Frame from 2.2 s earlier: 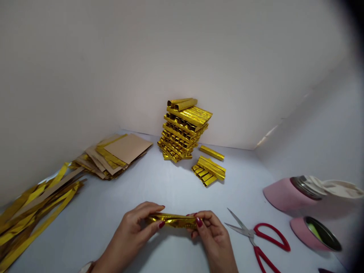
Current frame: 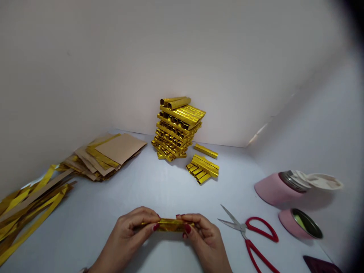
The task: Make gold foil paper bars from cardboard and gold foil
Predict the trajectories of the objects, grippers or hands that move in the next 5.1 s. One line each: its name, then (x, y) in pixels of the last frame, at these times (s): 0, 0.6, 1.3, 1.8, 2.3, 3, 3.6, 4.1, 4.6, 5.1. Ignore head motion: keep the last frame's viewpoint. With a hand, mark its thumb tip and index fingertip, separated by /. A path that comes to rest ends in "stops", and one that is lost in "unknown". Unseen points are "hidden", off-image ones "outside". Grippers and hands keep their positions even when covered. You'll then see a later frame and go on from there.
gold foil paper tube: (169, 225) (169, 224) (147, 238) (145, 238) (147, 240) (148, 240) (146, 242) (147, 238) (155, 230) (159, 229)
left hand: (156, 221)/(163, 225) (154, 222)/(161, 225) (166, 239)/(172, 230) (165, 239)/(172, 233) (165, 240)/(175, 233) (167, 239)/(176, 231) (167, 240)/(175, 237) (166, 240)/(170, 231) (163, 235)/(167, 225) (163, 231)/(167, 226)
right hand: (187, 223)/(180, 219) (187, 223)/(181, 217) (177, 242)/(170, 242) (176, 239)/(169, 244) (175, 240)/(167, 243) (177, 235)/(171, 239) (175, 238)/(170, 245) (178, 236)/(171, 239) (181, 232)/(174, 234) (183, 226)/(177, 228)

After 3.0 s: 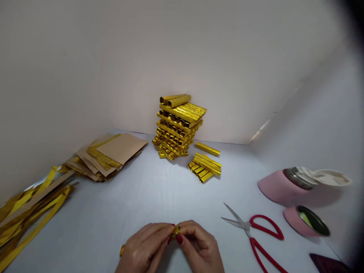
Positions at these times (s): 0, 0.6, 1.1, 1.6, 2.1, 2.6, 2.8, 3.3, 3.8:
gold foil paper tube: (150, 240) (149, 242) (150, 238) (158, 230) (162, 229) (172, 209) (173, 207) (176, 207) (177, 211)
left hand: (169, 239)/(179, 231) (170, 240)/(178, 237) (169, 240)/(172, 231) (166, 234)/(170, 224) (165, 231)/(170, 225) (156, 211)/(158, 203) (157, 211)/(157, 203) (155, 209)/(157, 205) (150, 217)/(155, 215)
right hand: (180, 235)/(174, 239) (178, 238)/(173, 245) (181, 236)/(174, 239) (183, 232)/(176, 234) (186, 225)/(180, 228) (197, 206)/(194, 208) (196, 206)/(194, 206) (199, 207)/(197, 209) (199, 207)/(197, 209)

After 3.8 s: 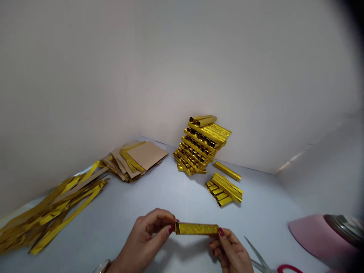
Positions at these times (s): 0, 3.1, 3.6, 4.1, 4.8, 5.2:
gold foil paper tube: (197, 229) (183, 269) (193, 270) outside (184, 252) (182, 263)
left hand: (173, 227)/(178, 226) (181, 251)/(180, 245) (183, 241)/(179, 254) (184, 256)/(184, 254) (187, 262)/(188, 256) outside/(194, 271)

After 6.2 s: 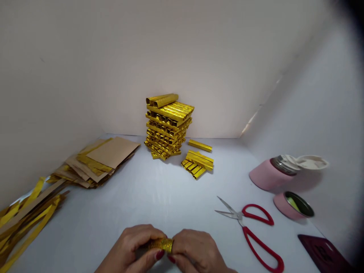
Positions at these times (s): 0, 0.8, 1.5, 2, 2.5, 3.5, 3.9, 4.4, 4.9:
gold foil paper tube: (152, 244) (147, 245) (149, 243) (151, 247) (151, 244) (150, 248) (155, 254) (151, 253) (148, 256)
left hand: (164, 249)/(168, 248) (163, 249)/(166, 237) (163, 248)/(167, 235) (165, 252)/(170, 240) (163, 250)/(168, 236) (165, 253)/(174, 249) (168, 261)/(175, 255) (166, 250)/(175, 247) (167, 253)/(177, 251)
right hand: (173, 256)/(167, 261) (169, 246)/(162, 248) (171, 243)/(165, 246) (171, 247)/(171, 253) (172, 242)/(164, 248) (176, 246)/(170, 248) (180, 256)/(175, 262) (173, 257)/(171, 259) (173, 261)/(168, 267)

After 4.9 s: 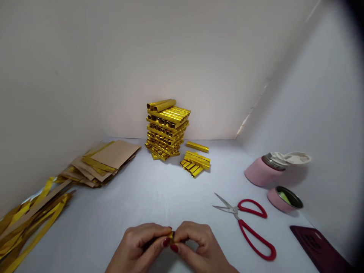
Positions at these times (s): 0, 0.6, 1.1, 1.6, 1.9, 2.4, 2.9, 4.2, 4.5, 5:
gold foil paper tube: (151, 242) (153, 246) (150, 241) (149, 237) (149, 239) (152, 239) (152, 241) (155, 244) (156, 243) (150, 250)
left hand: (168, 239)/(177, 237) (168, 234)/(170, 240) (170, 241)/(180, 227) (167, 241)/(179, 233) (165, 238)/(179, 234) (166, 240)/(171, 225) (166, 240)/(174, 242) (172, 249)/(175, 237) (173, 247)/(176, 236) (173, 244)/(180, 251)
right hand: (173, 245)/(169, 251) (174, 248)/(170, 252) (175, 240)/(166, 244) (176, 242)/(164, 248) (176, 243)/(164, 249) (178, 238)/(171, 241) (179, 242)/(170, 244) (178, 240)/(171, 242) (180, 239)/(172, 245) (177, 250)/(173, 242)

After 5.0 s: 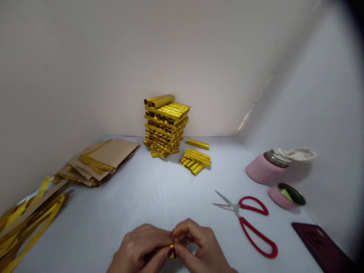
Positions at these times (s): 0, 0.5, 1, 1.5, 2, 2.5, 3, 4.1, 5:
gold foil paper tube: (149, 251) (146, 252) (144, 252) (147, 241) (153, 236) (157, 232) (165, 215) stops
left hand: (172, 246)/(179, 252) (173, 249)/(178, 251) (172, 243)/(175, 253) (173, 251)/(177, 252) (166, 241)/(168, 234) (166, 239)/(167, 222) (152, 220)/(158, 216) (139, 214)/(146, 215) (142, 225)/(150, 217)
right hand: (176, 250)/(173, 243) (177, 251)/(170, 237) (174, 251)/(170, 234) (176, 245)/(171, 229) (178, 235)/(175, 233) (178, 233)/(176, 239) (187, 207)/(185, 211) (183, 209)/(179, 215) (185, 205)/(183, 203)

